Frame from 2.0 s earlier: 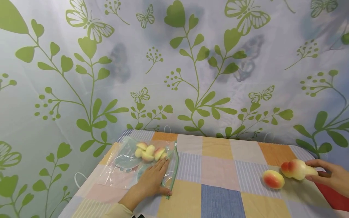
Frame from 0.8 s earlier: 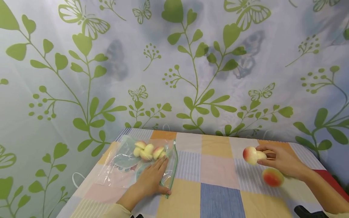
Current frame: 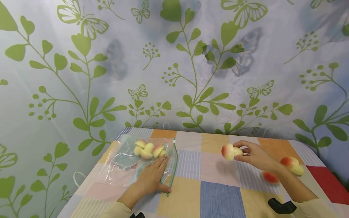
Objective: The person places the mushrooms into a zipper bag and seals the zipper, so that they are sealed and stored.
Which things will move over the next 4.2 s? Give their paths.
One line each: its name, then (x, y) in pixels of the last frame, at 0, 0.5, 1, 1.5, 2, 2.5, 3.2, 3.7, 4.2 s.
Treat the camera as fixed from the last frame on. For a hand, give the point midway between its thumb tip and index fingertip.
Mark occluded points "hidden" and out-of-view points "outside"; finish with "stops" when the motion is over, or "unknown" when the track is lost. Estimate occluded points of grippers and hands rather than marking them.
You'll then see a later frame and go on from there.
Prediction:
red-capped yellow toy mushroom: (230, 152) (218, 152) (204, 153) (195, 154) (183, 155) (174, 156) (172, 156) (167, 156) (164, 154)
right hand: (236, 154) (223, 155) (208, 155) (199, 156) (188, 156) (178, 157) (175, 155) (174, 156) (172, 156)

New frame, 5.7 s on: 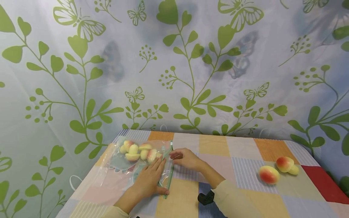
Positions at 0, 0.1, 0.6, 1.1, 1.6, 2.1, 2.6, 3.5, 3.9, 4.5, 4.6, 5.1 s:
right hand: (173, 159) (175, 158) (189, 155) (199, 154) (209, 153) (215, 153) (226, 153) (260, 150) (275, 149) (297, 156) (300, 159) unknown

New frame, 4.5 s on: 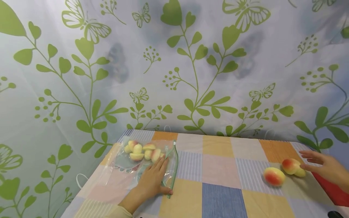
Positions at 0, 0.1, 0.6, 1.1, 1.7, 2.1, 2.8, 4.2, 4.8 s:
red-capped yellow toy mushroom: (293, 167) (293, 167) (294, 165) (295, 163) (290, 158) (283, 153) (261, 153) (221, 160) (199, 158)

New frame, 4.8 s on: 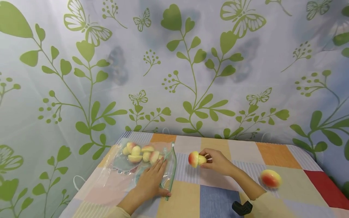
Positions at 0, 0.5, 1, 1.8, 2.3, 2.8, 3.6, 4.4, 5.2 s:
red-capped yellow toy mushroom: (196, 159) (179, 161) (173, 161) (169, 164) (167, 164) (157, 160) hidden hidden hidden
right hand: (202, 163) (185, 164) (176, 162) (173, 164) (170, 165) (167, 165) (165, 167) (175, 163) (193, 161)

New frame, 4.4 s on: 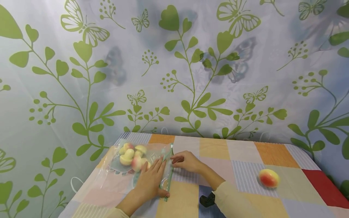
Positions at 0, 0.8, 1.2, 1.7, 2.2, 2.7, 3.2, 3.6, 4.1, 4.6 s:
right hand: (173, 163) (191, 160) (200, 161) (211, 162) (220, 162) (234, 161) (243, 160) (253, 161) (268, 160) (275, 169)

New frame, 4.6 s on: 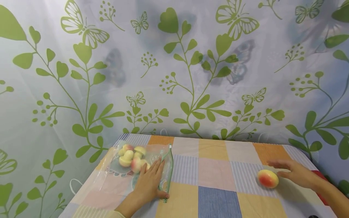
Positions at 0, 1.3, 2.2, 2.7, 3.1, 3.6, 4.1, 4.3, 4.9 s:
red-capped yellow toy mushroom: (268, 179) (260, 173) (244, 167) (233, 164) (224, 162) (215, 164) (203, 166) (198, 165) (185, 165)
right hand: (274, 169) (265, 174) (248, 170) (237, 167) (228, 166) (220, 169) (208, 169) (203, 169) (189, 167)

